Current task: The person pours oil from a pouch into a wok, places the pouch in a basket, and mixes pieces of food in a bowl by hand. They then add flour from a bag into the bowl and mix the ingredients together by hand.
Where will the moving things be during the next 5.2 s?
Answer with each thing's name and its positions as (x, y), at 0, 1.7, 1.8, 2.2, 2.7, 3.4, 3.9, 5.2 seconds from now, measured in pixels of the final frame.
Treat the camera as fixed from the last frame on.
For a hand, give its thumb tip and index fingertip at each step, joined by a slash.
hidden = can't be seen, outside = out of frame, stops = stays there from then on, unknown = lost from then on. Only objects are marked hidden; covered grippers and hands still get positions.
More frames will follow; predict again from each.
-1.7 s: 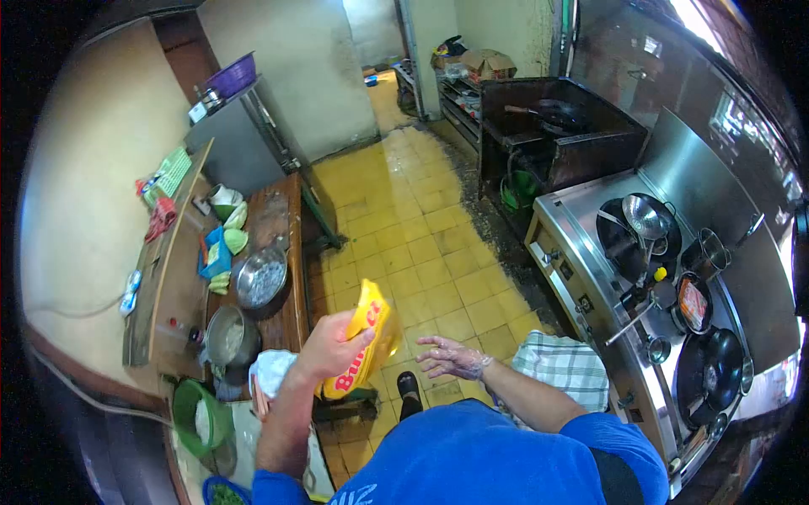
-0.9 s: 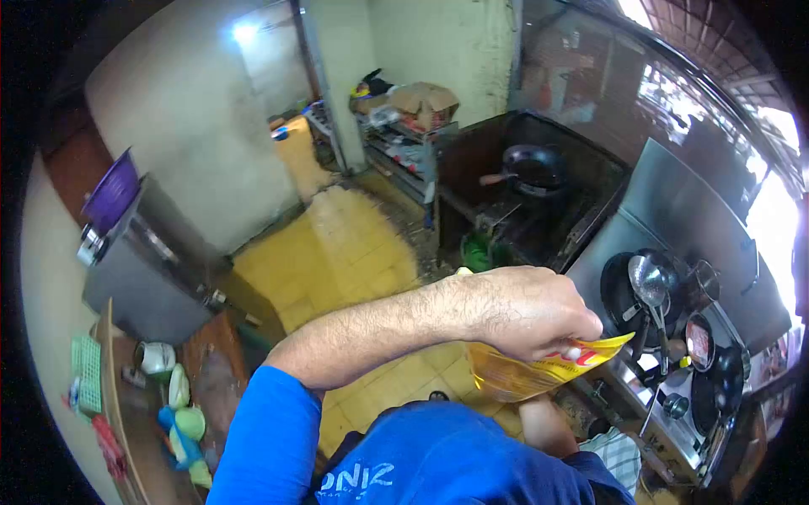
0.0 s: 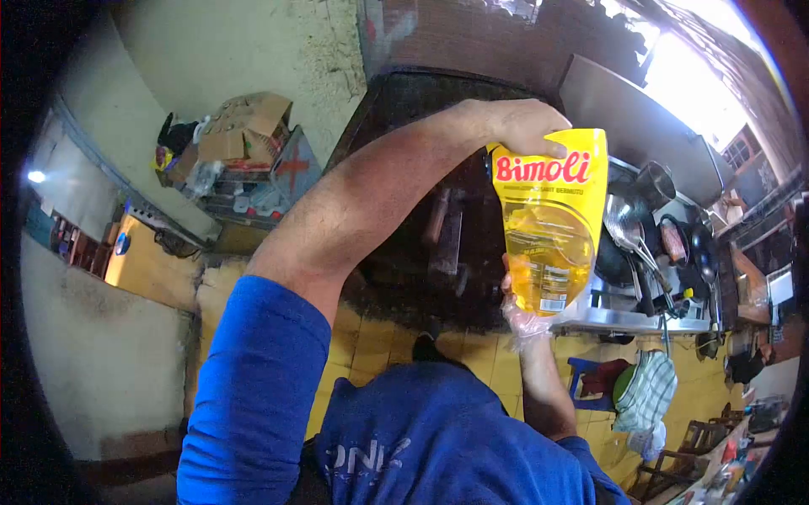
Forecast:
yellow Bimoli oil pouch: (549, 217) (515, 172) (518, 171) (523, 152) (518, 129) (504, 115) (500, 122) (515, 103)
left hand: (566, 159)/(562, 145) (495, 142)/(500, 139) (496, 141)/(501, 138) (493, 128)/(495, 125) (483, 111)/(488, 108) (467, 98)/(468, 98) (462, 102)/(465, 104) (470, 78)/(480, 77)
right hand: (565, 275)/(533, 248) (547, 193)/(546, 187) (550, 194)/(547, 191) (573, 169)/(570, 163) (571, 131)/(568, 129) (552, 110)/(551, 111) (543, 123)/(544, 122) (564, 108)/(562, 108)

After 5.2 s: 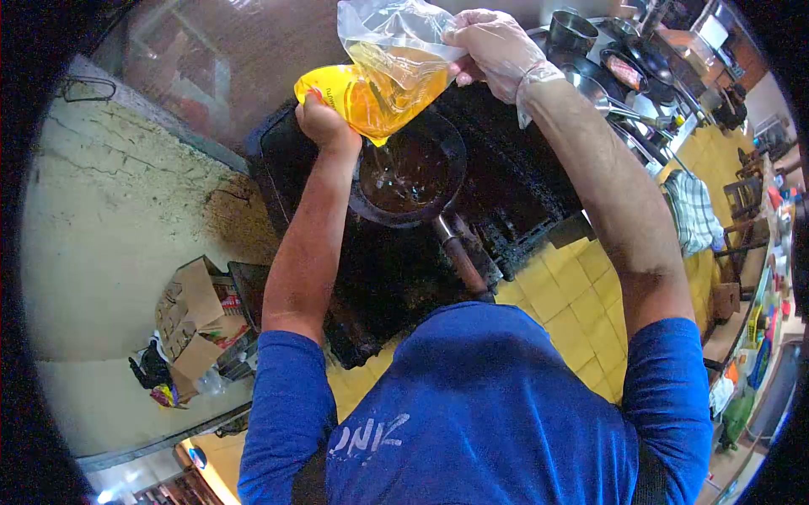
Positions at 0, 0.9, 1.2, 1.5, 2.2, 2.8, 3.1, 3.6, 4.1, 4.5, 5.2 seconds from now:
yellow Bimoli oil pouch: (383, 73) (387, 70) (388, 67) (387, 65) (404, 67) (478, 147) (500, 166) (532, 161) (512, 197) (615, 311) hidden
left hand: (308, 88)/(317, 75) (312, 82)/(323, 66) (314, 78)/(325, 64) (311, 72)/(323, 56) (328, 69)/(336, 62) (441, 86)/(437, 89) (502, 117)/(500, 112) (549, 128)/(550, 124) (521, 135)/(524, 132) (664, 270)/(661, 264) unknown
right hand: (453, 34)/(451, 37) (460, 21)/(456, 25) (462, 17)/(456, 20) (465, 8)/(455, 11) (478, 19)/(479, 24) (517, 179)/(511, 169) (509, 196)/(491, 196) (563, 231)/(557, 226) (582, 376)/(578, 380) (562, 441)/(559, 440) outside

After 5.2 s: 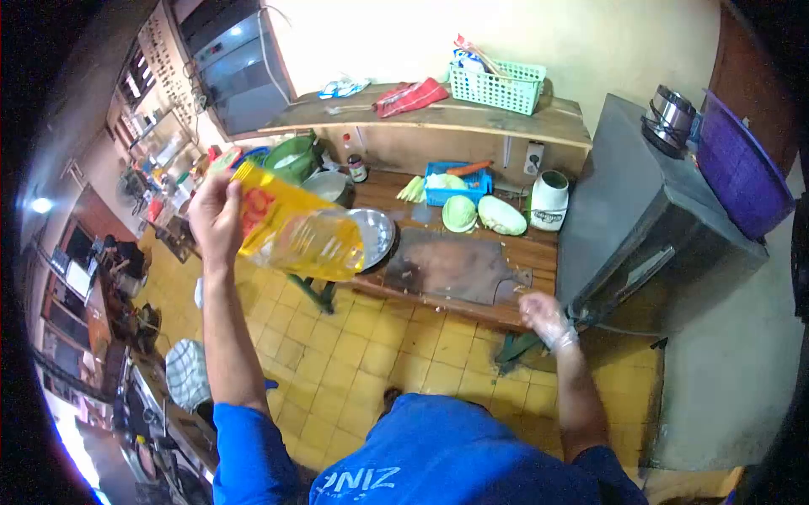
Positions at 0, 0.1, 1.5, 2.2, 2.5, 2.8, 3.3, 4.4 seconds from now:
yellow Bimoli oil pouch: (296, 227) (327, 180) (422, 32) (513, 37) (513, 32) (516, 41) (525, 38) (515, 55)
left hand: (234, 178)/(237, 177) (289, 114)/(292, 116) outside outside outside outside (478, 34)/(469, 35) (306, 167)/(313, 169)
right hand: (523, 303)/(521, 301) (536, 230)/(534, 223) (496, 59)/(495, 65) (537, 52)/(535, 62) (518, 35)/(534, 29) (520, 26)/(527, 29) (535, 22)/(539, 27) (530, 245)/(531, 251)

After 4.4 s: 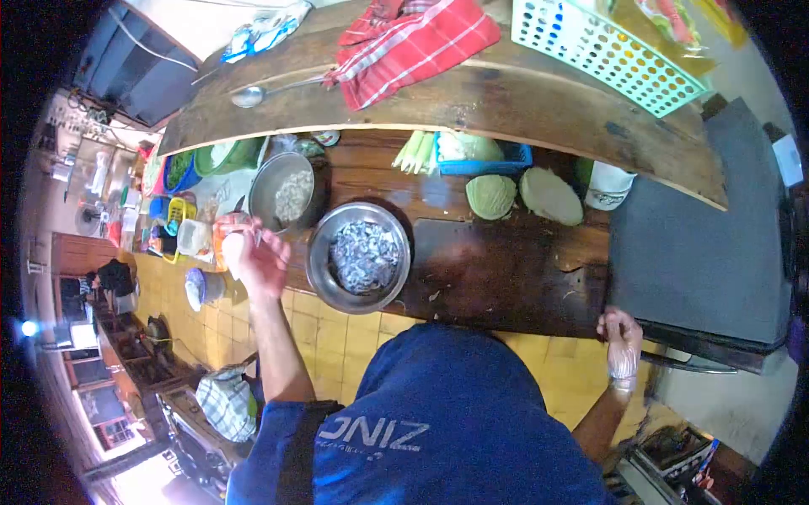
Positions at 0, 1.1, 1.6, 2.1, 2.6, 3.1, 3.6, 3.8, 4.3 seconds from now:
steel bowl of chopped seafood: (359, 256) (336, 266) (281, 342) (267, 461) outside outside outside outside (270, 494)
left hand: (243, 229)/(256, 216) (328, 298)/(336, 295) (309, 381)/(309, 368) (300, 473)/(302, 466) outside outside outside outside outside/(300, 504)
right hand: (608, 313)/(605, 312) (385, 260)/(393, 247) (269, 352)/(258, 338) (278, 454)/(266, 448) outside outside outside outside (273, 501)/(264, 499)

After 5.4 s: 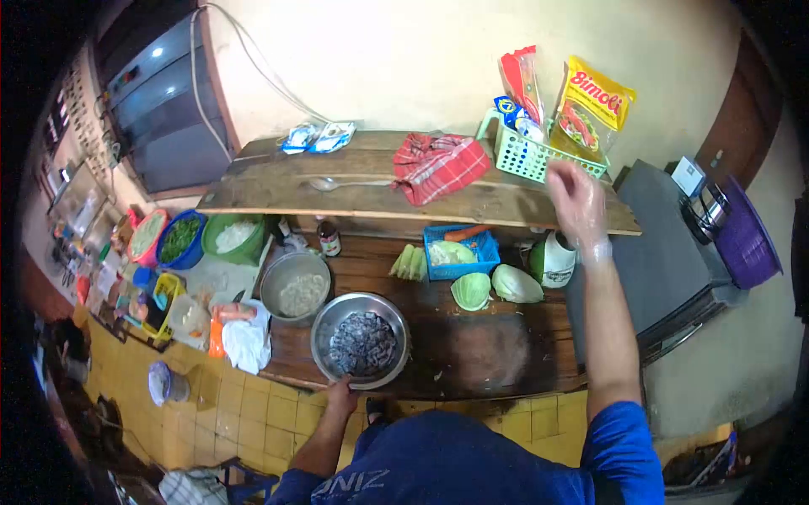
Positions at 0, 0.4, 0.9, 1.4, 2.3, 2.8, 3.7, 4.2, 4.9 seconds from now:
blue and white flour bag: (516, 117) (507, 109) (535, 72) (499, 285) (487, 360) (505, 363) (502, 338) (500, 333) (485, 340)
left hand: (347, 369)/(346, 362) (338, 365)/(339, 361) (337, 361)/(335, 354) (394, 335)/(383, 305) (463, 354)/(466, 347) (483, 352)/(486, 346) (469, 322)/(460, 328) (469, 320)/(468, 316) outside
right hand: (553, 173)/(554, 164) (528, 115)/(522, 108) (571, 48)/(573, 42) (542, 257)/(540, 251) (488, 355)/(484, 352) (515, 361)/(514, 367) (515, 332)/(515, 307) (509, 319)/(517, 325) (511, 316)/(513, 302)

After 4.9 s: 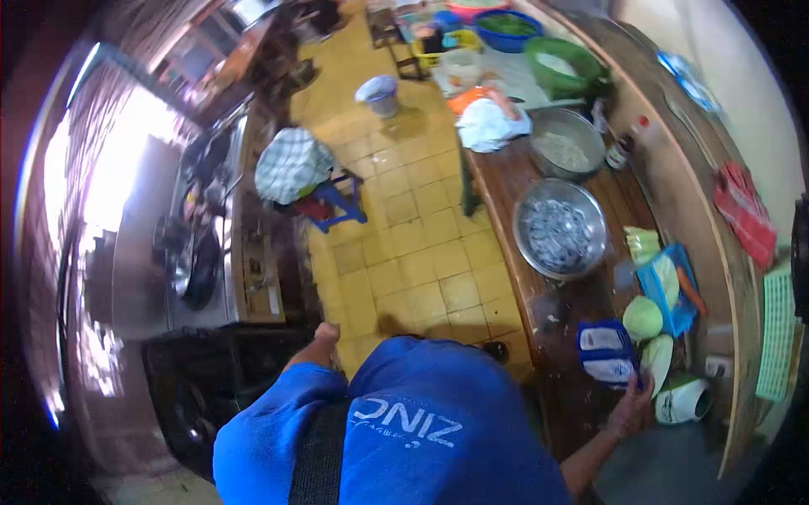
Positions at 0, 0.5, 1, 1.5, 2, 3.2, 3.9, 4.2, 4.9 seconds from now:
blue and white flour bag: (608, 353) (631, 341) hidden hidden hidden hidden (253, 378) stops
left hand: (342, 317)/(336, 322) (303, 342)/(308, 350) (307, 399)/(314, 405) (249, 403)/(257, 406) (251, 404)/(255, 397) (257, 404)/(255, 402) (247, 402)/(252, 408) (252, 403)/(252, 402) (259, 406)/(258, 403)
right hand: (638, 371)/(649, 367) (677, 352)/(673, 347) (633, 263)/(644, 261) (417, 270)/(422, 262) (393, 293)/(400, 283) (393, 289)/(398, 281) (379, 314)/(390, 309) (389, 308)/(396, 301) (392, 326)/(401, 318)

